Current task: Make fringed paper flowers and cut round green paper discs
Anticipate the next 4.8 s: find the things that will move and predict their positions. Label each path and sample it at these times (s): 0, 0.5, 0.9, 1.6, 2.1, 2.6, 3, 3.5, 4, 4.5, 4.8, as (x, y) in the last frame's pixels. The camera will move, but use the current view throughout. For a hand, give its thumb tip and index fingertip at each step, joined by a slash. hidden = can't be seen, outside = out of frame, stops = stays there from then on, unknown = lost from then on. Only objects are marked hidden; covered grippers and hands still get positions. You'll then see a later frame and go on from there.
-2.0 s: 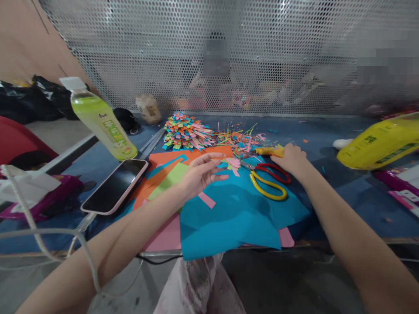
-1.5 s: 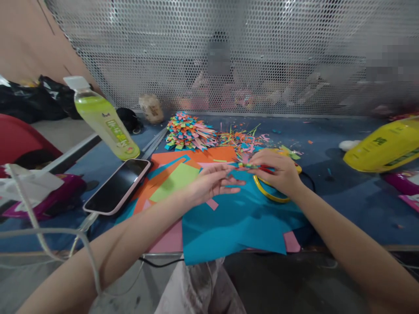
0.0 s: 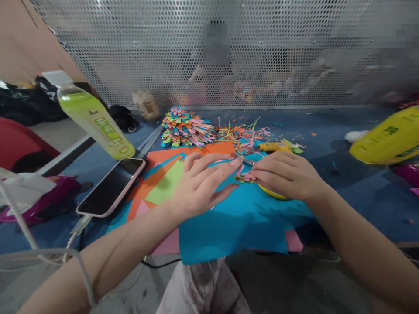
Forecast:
multicolored fringed paper flower: (246, 177) (247, 182) (248, 180) (243, 178) (242, 176) (244, 177) (243, 173) (243, 174) (246, 179) (239, 185) (239, 184)
left hand: (232, 186)/(242, 166) (237, 189)/(245, 184) (238, 189)/(245, 186) (235, 183)/(241, 156) (234, 181)/(235, 156) (235, 182)/(240, 159) (235, 179)/(234, 152) (227, 173)/(236, 152) (229, 170)/(234, 161) (239, 188)/(240, 171) (238, 184)/(240, 170)
right hand: (258, 178)/(252, 182) (262, 183)/(253, 189) (262, 183)/(252, 190) (255, 180)/(250, 184) (250, 180)/(249, 181) (251, 179)/(248, 180) (251, 178)/(249, 178) (249, 176)/(252, 179) (260, 179)/(252, 180) (254, 193)/(247, 189) (254, 194)/(246, 188)

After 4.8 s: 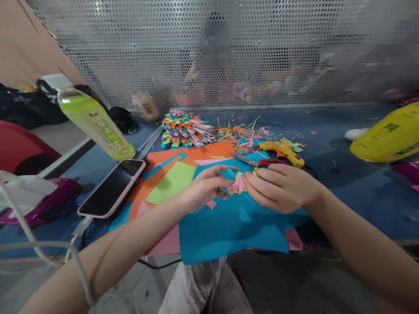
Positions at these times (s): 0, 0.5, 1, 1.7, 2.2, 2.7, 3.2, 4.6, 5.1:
multicolored fringed paper flower: (238, 183) (237, 183) (237, 182) (236, 173) (240, 170) (241, 166) (232, 165) (244, 152) (241, 157)
left hand: (237, 184)/(239, 170) (239, 181)/(240, 169) (238, 179)/(237, 166) (225, 159)/(224, 153) (224, 163)/(225, 157) (222, 167)/(220, 159) (232, 176)/(226, 164) (226, 196)/(229, 199) (214, 200)/(225, 179)
right hand: (253, 193)/(245, 188) (253, 195)/(243, 189) (250, 191)/(242, 186) (242, 171)/(246, 175) (245, 166)/(249, 172) (246, 161)/(250, 169) (245, 159)/(245, 169) (249, 156)/(253, 163) (248, 160)/(252, 166)

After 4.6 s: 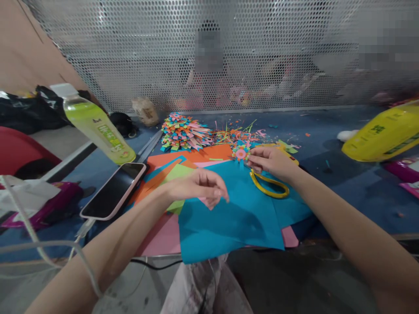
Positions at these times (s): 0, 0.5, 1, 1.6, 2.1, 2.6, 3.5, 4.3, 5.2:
multicolored fringed paper flower: (241, 154) (238, 158) (238, 158) (247, 191) stops
red and yellow handled scissors: (262, 177) (262, 177) (262, 177) (262, 177) (263, 173) (261, 166) (246, 172) stops
small pink paper strip: (206, 202) (208, 203) (212, 191) (208, 164) (199, 150) (198, 148) (203, 148) stops
left hand: (223, 195)/(226, 198) (213, 200)/(223, 180) (213, 194)/(210, 192) (209, 162)/(209, 153) (200, 151)/(193, 141) (202, 151)/(192, 143) (207, 150)/(197, 148) (208, 151)/(198, 149) (209, 152)/(201, 148)
right hand: (245, 157)/(250, 164) (244, 162)/(249, 167) (245, 162)/(246, 166) (255, 161)/(251, 159) (264, 179)/(269, 170) (262, 169)/(265, 163) (245, 180)/(248, 174) (245, 180)/(251, 174) (243, 182)/(252, 174)

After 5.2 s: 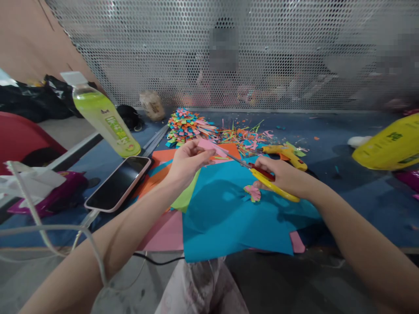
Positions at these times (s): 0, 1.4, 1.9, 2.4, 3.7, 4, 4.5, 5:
red and yellow handled scissors: (260, 174) (263, 173) (265, 179) (266, 179) (264, 172) (268, 172) (264, 174) (264, 174)
small pink paper strip: (213, 147) (207, 141) (218, 152) (219, 158) (202, 143) (214, 160) (223, 162) (223, 162)
left hand: (218, 151)/(209, 146) (208, 145)/(201, 134) (216, 156)/(202, 134) (219, 161)/(203, 135) (202, 158)/(206, 148) (211, 161)/(215, 160) (219, 163)/(220, 162) (223, 161)/(219, 157)
right hand: (250, 183)/(260, 175) (253, 179)/(260, 174) (253, 183)/(259, 179) (253, 184)/(262, 182) (256, 176)/(265, 165) (262, 164)/(265, 159) (278, 153)/(297, 153) (287, 148)/(299, 146)

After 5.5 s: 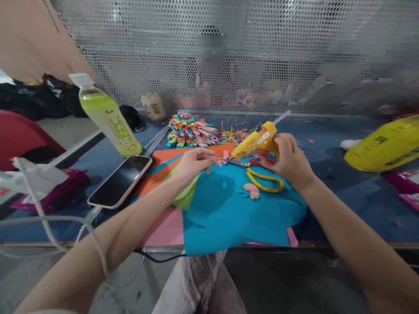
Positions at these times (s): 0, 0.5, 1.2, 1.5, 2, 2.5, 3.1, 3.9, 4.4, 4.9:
multicolored fringed paper flower: (252, 190) (252, 190) (252, 190) (252, 190) (252, 189) (250, 175) (248, 171) (246, 167) stops
yellow hot glue gun: (260, 140) (253, 144) (255, 141) (276, 148) (280, 153) stops
small pink paper strip: (221, 162) (221, 162) (222, 163) (223, 161) (222, 162) (223, 161) (222, 160) (225, 160) (234, 165) (237, 167)
left hand: (221, 159)/(217, 155) (222, 159)/(217, 156) (223, 159)/(219, 155) (221, 159)/(218, 154) (222, 159)/(218, 154) (222, 157)/(217, 153) (222, 157)/(217, 153) (227, 161)/(221, 156) (234, 166)/(230, 161) (236, 167)/(233, 161)
right hand: (259, 156)/(265, 144) (256, 158)/(259, 149) (258, 155)/(262, 147) (271, 153)/(283, 150) (249, 207)/(252, 190) (250, 169)/(249, 168) (247, 171)/(247, 168) unknown

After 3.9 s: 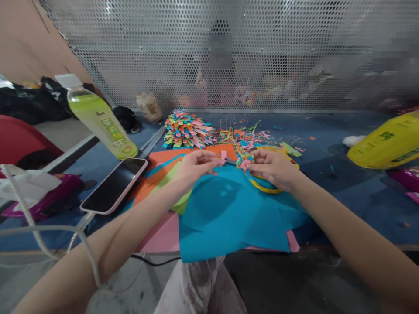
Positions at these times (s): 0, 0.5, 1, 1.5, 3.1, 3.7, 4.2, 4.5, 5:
multicolored fringed paper flower: (244, 168) (243, 166) (243, 166) (243, 166) (244, 167) (243, 167) (244, 166) (241, 181) (236, 168)
small pink paper strip: (222, 161) (231, 167) (234, 168) (235, 169) (231, 172) (231, 172) (230, 168) (227, 180) (225, 176)
left hand: (223, 162)/(217, 157) (231, 167)/(227, 162) (233, 169)/(230, 162) (234, 171)/(233, 162) (226, 159)/(234, 156) (224, 157)/(236, 159) (220, 154)/(230, 156) (232, 165)/(233, 172) (233, 171)/(228, 167)

